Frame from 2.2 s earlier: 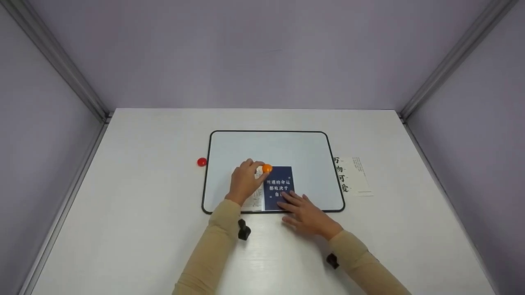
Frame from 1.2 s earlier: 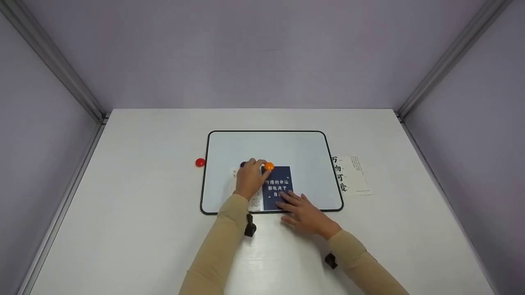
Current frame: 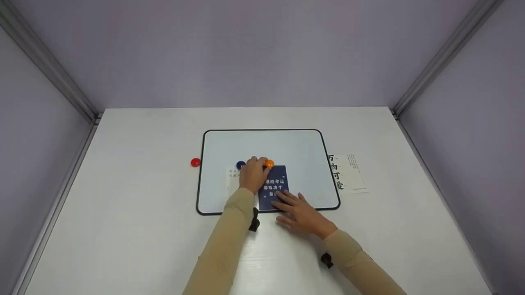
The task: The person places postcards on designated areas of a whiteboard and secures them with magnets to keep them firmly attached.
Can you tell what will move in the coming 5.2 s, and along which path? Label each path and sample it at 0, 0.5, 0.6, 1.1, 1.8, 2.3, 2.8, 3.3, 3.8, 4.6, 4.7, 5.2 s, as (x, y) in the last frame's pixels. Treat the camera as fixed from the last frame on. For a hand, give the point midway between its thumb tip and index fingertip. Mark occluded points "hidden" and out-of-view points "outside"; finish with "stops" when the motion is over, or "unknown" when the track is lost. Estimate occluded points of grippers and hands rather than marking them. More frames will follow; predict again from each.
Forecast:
left hand: (270, 163) (270, 162) (270, 162) (271, 162) (270, 164) (268, 164) (267, 165) (262, 171) (256, 178) (241, 185) (240, 185) (234, 192)

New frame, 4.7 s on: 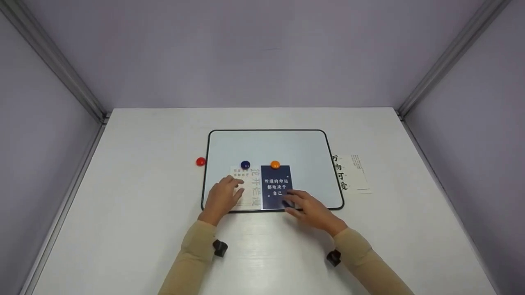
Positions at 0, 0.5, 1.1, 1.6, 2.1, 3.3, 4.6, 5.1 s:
left hand: (244, 185) (239, 191) (230, 194) (228, 198) stops
right hand: (284, 202) (286, 201) (289, 199) (293, 196) (297, 193) (313, 185) (336, 178) (344, 176)

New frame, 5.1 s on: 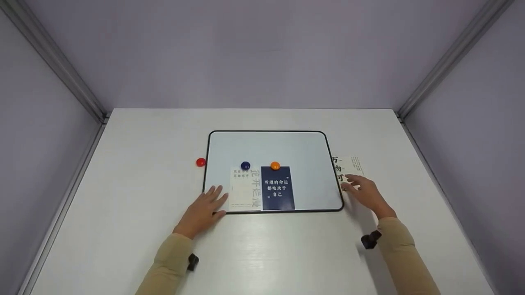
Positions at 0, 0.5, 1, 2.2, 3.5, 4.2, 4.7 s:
right hand: (344, 178) (356, 178) (364, 179) (368, 185) (365, 188) (366, 185) (367, 184)

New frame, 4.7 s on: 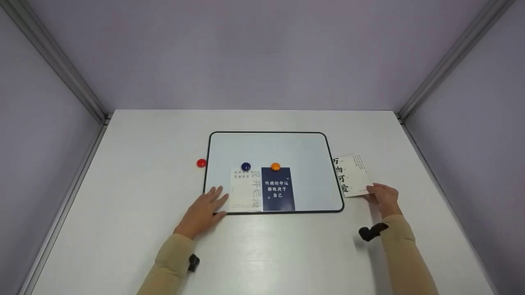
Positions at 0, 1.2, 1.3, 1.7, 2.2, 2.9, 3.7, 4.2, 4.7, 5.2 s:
white postcard with bold black calligraphy: (352, 175) (352, 172) (351, 171) (350, 171) (347, 171) (343, 171) (340, 173) (338, 175) (334, 176) (329, 176)
right hand: (368, 186) (367, 181) (367, 181) (364, 181) (361, 181) (358, 181) (354, 183) (351, 186) (347, 187) (343, 188)

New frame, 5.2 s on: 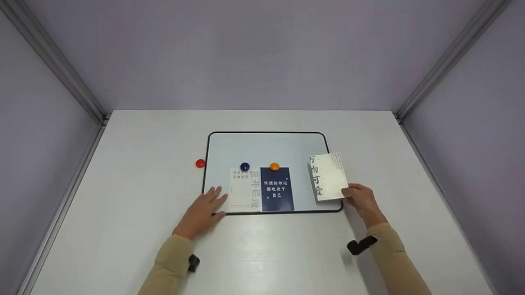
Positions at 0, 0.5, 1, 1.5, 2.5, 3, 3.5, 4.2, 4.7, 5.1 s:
white postcard with bold black calligraphy: (328, 176) (324, 178) (320, 180) (317, 183) (312, 185) (311, 185) (309, 187) stops
right hand: (342, 187) (338, 189) (334, 191) (330, 192) (325, 194) (326, 195) (325, 198) stops

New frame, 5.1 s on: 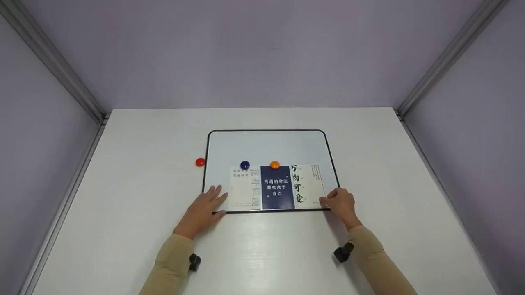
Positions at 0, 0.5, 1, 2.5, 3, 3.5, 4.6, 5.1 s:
right hand: (325, 198) (327, 197) (322, 194) (311, 202) stops

